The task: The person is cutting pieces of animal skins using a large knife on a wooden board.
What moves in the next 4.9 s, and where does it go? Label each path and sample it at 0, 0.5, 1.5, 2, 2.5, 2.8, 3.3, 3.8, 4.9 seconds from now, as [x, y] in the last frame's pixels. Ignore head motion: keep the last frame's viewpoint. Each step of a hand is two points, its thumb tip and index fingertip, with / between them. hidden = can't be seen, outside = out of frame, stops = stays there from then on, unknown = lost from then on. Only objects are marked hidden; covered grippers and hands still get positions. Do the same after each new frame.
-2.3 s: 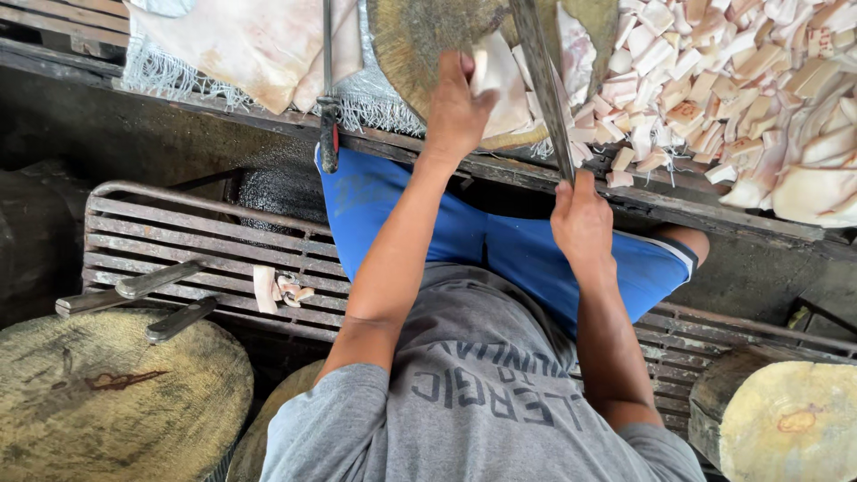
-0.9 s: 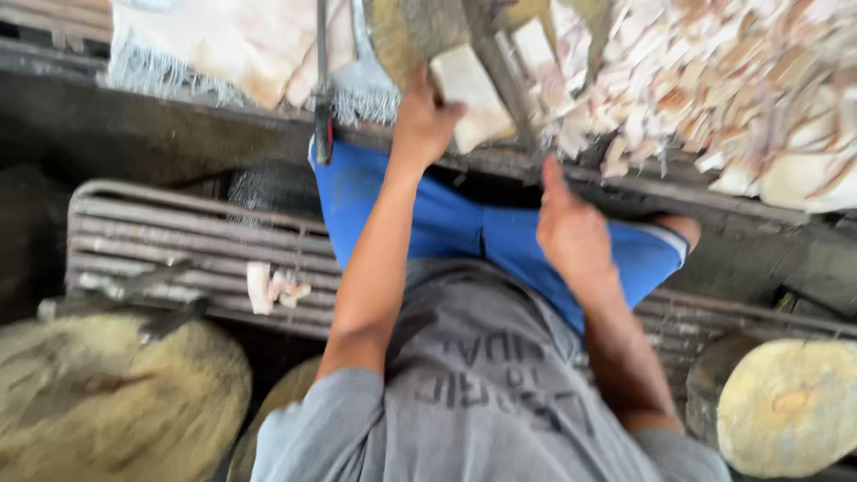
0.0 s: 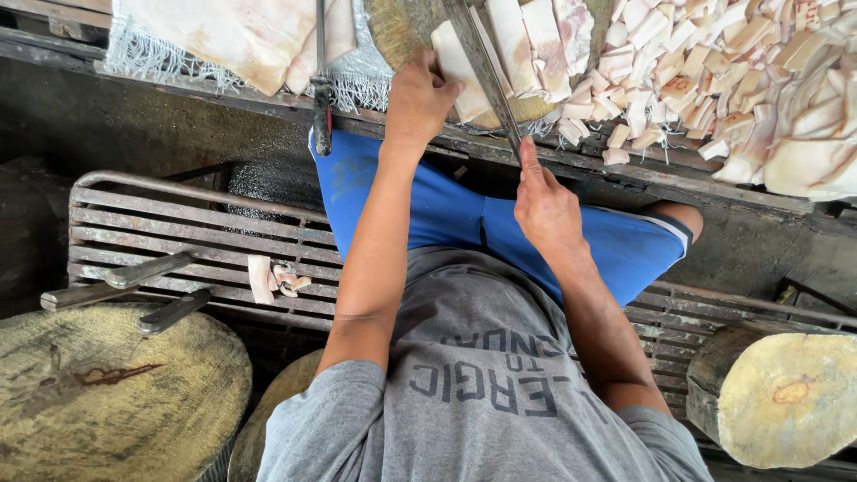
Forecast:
large machete knife: [485, 70] [496, 68] [642, 76] [627, 73] [606, 61] [591, 64] [595, 63] [576, 67] [611, 76]
irregular pinkish skin piece: [574, 29] [574, 29] [574, 29] [574, 29] [574, 29] [574, 29] [566, 44] [533, 87] [526, 95]
left hand: [460, 81]/[439, 62] [434, 72]/[409, 57] [495, 52]/[546, 41] [487, 63]/[532, 33] [432, 5]/outside [512, 17]/[564, 5] [534, 54]/[536, 37] [502, 115]/[507, 72] [514, 122]/[506, 91]
right hand: [524, 178]/[532, 131] [546, 168]/[552, 137] [594, 179]/[635, 140] [588, 173]/[625, 135] [576, 164]/[612, 126] [570, 160]/[582, 130] [572, 167]/[592, 127] [576, 191]/[604, 146] [609, 189]/[636, 144]

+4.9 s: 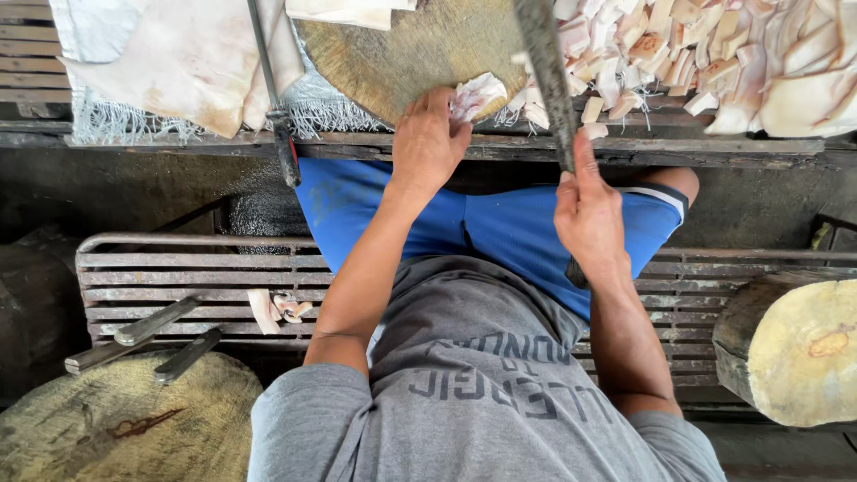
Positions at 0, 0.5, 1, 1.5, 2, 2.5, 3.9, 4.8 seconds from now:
large machete knife: [549, 67] [714, 80] [625, 67] [538, 65] [277, 194] [166, 364] [444, 98] [678, 88]
irregular pinkish skin piece: [475, 96] [475, 88] [490, 79] [502, 72] [502, 72] [502, 72] [502, 72] [483, 88]
small skin scrap: [522, 60] [522, 60] [539, 13] [393, 101] outside hidden hidden hidden
left hand: [465, 128]/[450, 98] [464, 112]/[449, 82] [536, 39]/[528, 15] [466, 64]/[458, 52] [235, 247]/[223, 252] [203, 372]/[187, 380] [413, 145]/[387, 117] [463, 121]/[452, 97]
right hand: [570, 180]/[587, 131] [649, 186]/[716, 154] [600, 180]/[642, 139] [545, 179]/[570, 130] [365, 244]/[334, 207] [262, 345]/[218, 333] [481, 194]/[484, 136] [603, 197]/[655, 159]

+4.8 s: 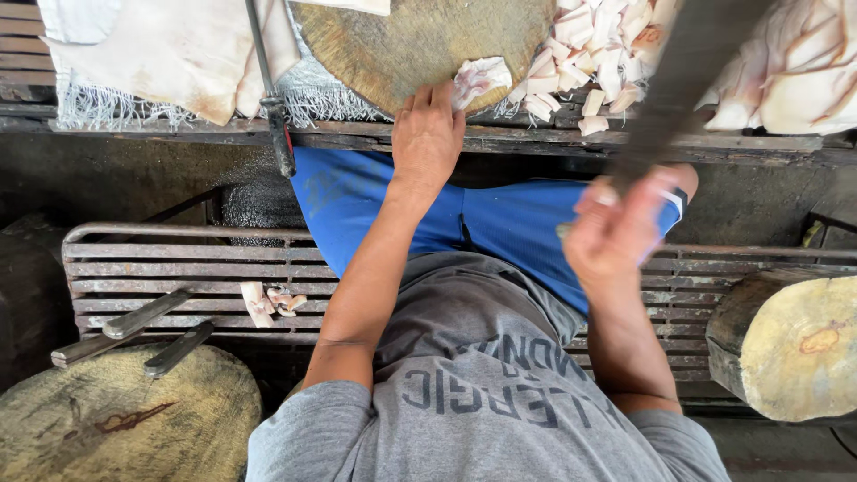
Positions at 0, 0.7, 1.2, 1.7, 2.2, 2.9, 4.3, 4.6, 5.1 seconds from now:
large machete knife: [676, 80] [638, 68] [681, 85] [596, 76] [542, 75] [643, 28] [510, 47] [629, 52] [582, 56]
irregular pinkish skin piece: [481, 80] [484, 76] [476, 78] [480, 76] [501, 62] hidden hidden hidden hidden
pale skin strip: hidden hidden hidden hidden hidden outside [477, 72] stops
left hand: [460, 113]/[449, 88] [467, 100]/[461, 79] [463, 102]/[456, 84] [467, 104]/[461, 93] [466, 105]/[459, 94] outside [441, 77]/[440, 63] [442, 75]/[442, 60] [449, 71]/[449, 57]
right hand: [599, 191]/[652, 152] [588, 192]/[615, 157] [618, 199]/[669, 160] [592, 196]/[621, 149] [565, 198]/[580, 150] [635, 124]/[665, 71] [566, 176]/[581, 133] [613, 187]/[648, 141] [595, 182]/[619, 135]

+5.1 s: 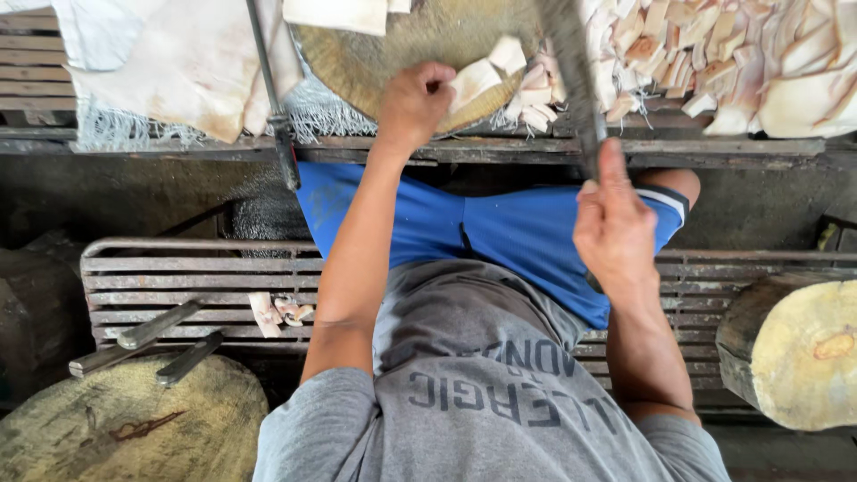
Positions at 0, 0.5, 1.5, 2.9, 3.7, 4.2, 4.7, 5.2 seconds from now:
large machete knife: [576, 67] [514, 72] [500, 69] [705, 63] [487, 69] [469, 68] [508, 65] [551, 69]
pale skin strip: [471, 84] [462, 77] [516, 38] hidden hidden hidden hidden hidden
pale skin strip: [337, 13] [337, 13] [353, 9] [464, 81] [460, 88] stops
left hand: [448, 84]/[448, 71] [453, 82]/[444, 73] [337, 24]/outside [434, 118]/[428, 79] [442, 113]/[434, 85] [447, 115]/[435, 89] [442, 124]/[434, 90] [432, 122]/[422, 92]
right hand: [594, 190]/[615, 144] [563, 194]/[567, 147] [576, 179]/[580, 137] [611, 186]/[660, 160] [546, 187]/[547, 139] [541, 188]/[546, 145] [550, 195]/[559, 154] [561, 194]/[571, 163]

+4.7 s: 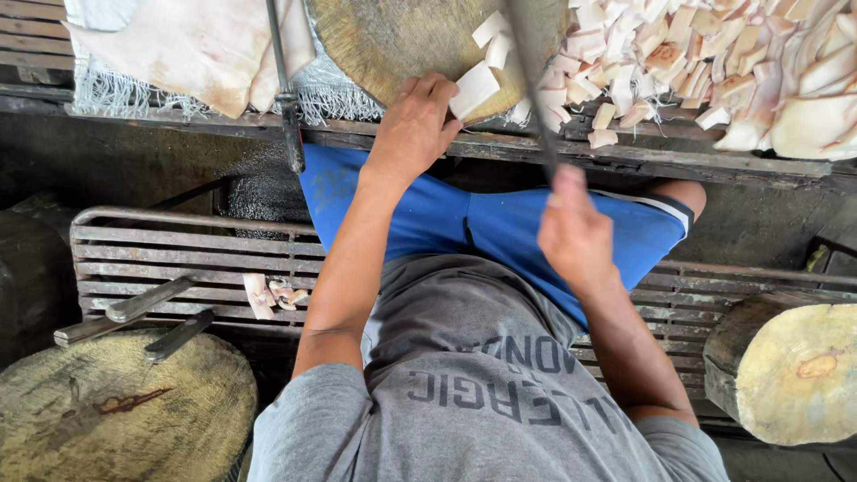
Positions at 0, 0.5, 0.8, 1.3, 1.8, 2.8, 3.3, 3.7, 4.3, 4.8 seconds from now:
large machete knife: [529, 70] [574, 78] [517, 74] [591, 32] [589, 60] [519, 62] [635, 81] [708, 85] [680, 82] [621, 76]
pale skin strip: hidden hidden outside outside [433, 10] [448, 84] [486, 78] [499, 78] [486, 84] [478, 83]
left hand: [455, 124]/[450, 89] [445, 121]/[438, 90] [433, 96]/[430, 71] [377, 21]/outside [418, 24]/[419, 0] [452, 102]/[451, 64] [466, 103]/[464, 58] [484, 108]/[478, 69] [465, 115]/[459, 81] [464, 111]/[455, 81]
right hand: [560, 203]/[574, 164] [573, 203]/[588, 174] [574, 198]/[578, 150] [611, 145]/[634, 101] [593, 173]/[616, 128] [560, 179]/[567, 133] [613, 190]/[645, 142] [644, 196]/[695, 165] [629, 197]/[675, 158] [620, 200]/[651, 159]

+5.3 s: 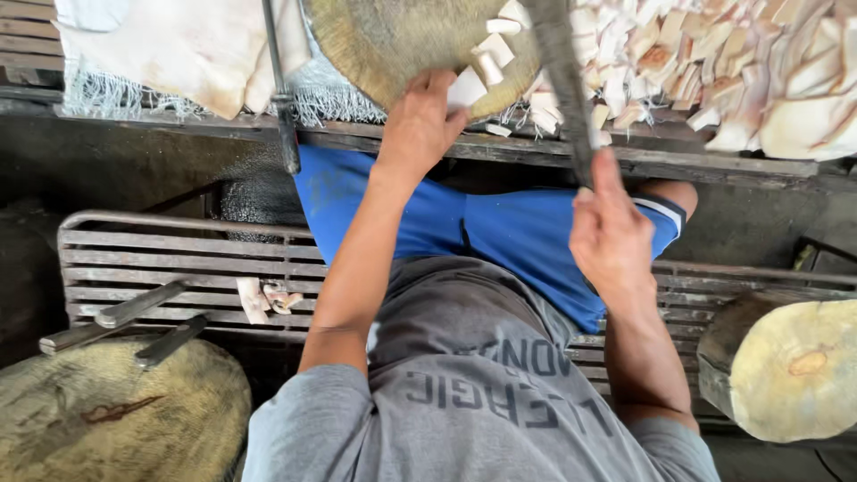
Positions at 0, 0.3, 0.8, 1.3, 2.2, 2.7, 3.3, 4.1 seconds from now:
large machete knife: [565, 74] [496, 72] [528, 72] [483, 91] [574, 63] [729, 73] [686, 82] [475, 72]
pale skin strip: outside outside outside outside [522, 54] [502, 53] [478, 58] [451, 78]
left hand: [462, 107]/[449, 75] [455, 114]/[446, 82] [452, 112]/[433, 83] [372, 33]/[371, 7] [466, 81]/[470, 50] [473, 97]/[460, 56] [445, 110]/[436, 68] [448, 106]/[435, 71]
right hand: [590, 200]/[612, 156] [550, 199]/[559, 161] [558, 203]/[579, 164] [559, 214]/[569, 172] [582, 180]/[602, 135] [631, 192]/[689, 163] [619, 196]/[669, 163] [536, 201]/[534, 152]

